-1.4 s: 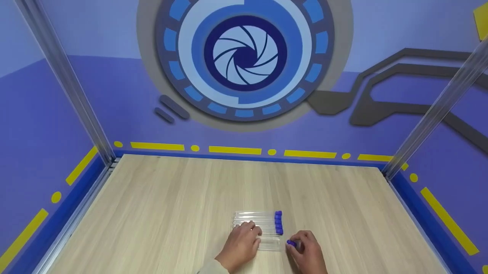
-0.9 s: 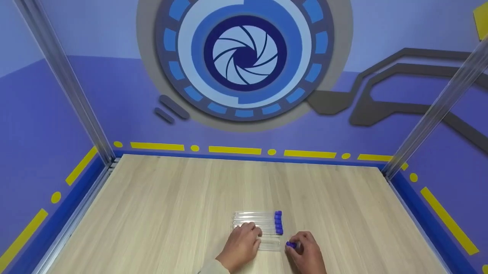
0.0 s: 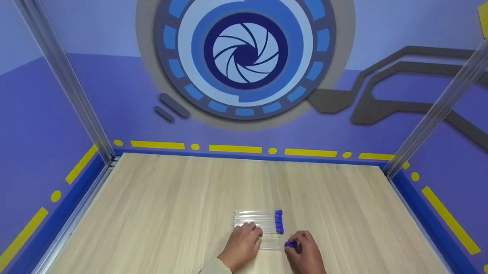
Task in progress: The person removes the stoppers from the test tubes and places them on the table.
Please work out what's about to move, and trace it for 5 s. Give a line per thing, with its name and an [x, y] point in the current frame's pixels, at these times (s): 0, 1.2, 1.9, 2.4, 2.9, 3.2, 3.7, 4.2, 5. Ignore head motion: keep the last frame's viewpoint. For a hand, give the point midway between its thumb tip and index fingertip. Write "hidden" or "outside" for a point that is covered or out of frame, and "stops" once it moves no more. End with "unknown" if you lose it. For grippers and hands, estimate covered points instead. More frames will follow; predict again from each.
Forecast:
left hand: [263, 240] [264, 239] [263, 238] [263, 237] [262, 236] [261, 234] [260, 231] stops
right hand: [289, 247] [288, 247] [288, 244] [288, 242] [288, 240] [286, 238] [285, 236] stops

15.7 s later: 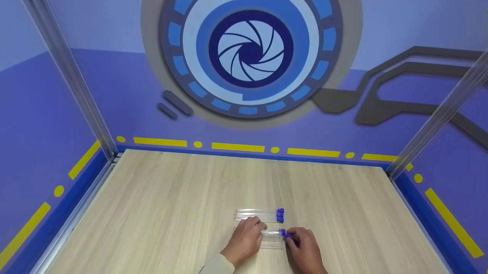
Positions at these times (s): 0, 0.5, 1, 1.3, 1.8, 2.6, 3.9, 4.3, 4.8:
right hand: [289, 238] [289, 239] [287, 234] [286, 232] [285, 231] stops

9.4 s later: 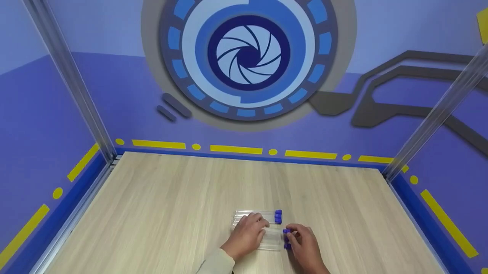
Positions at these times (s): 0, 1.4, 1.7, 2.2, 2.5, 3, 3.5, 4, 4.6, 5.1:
left hand: [269, 231] [270, 229] [269, 229] [269, 230] [269, 230] [264, 222] stops

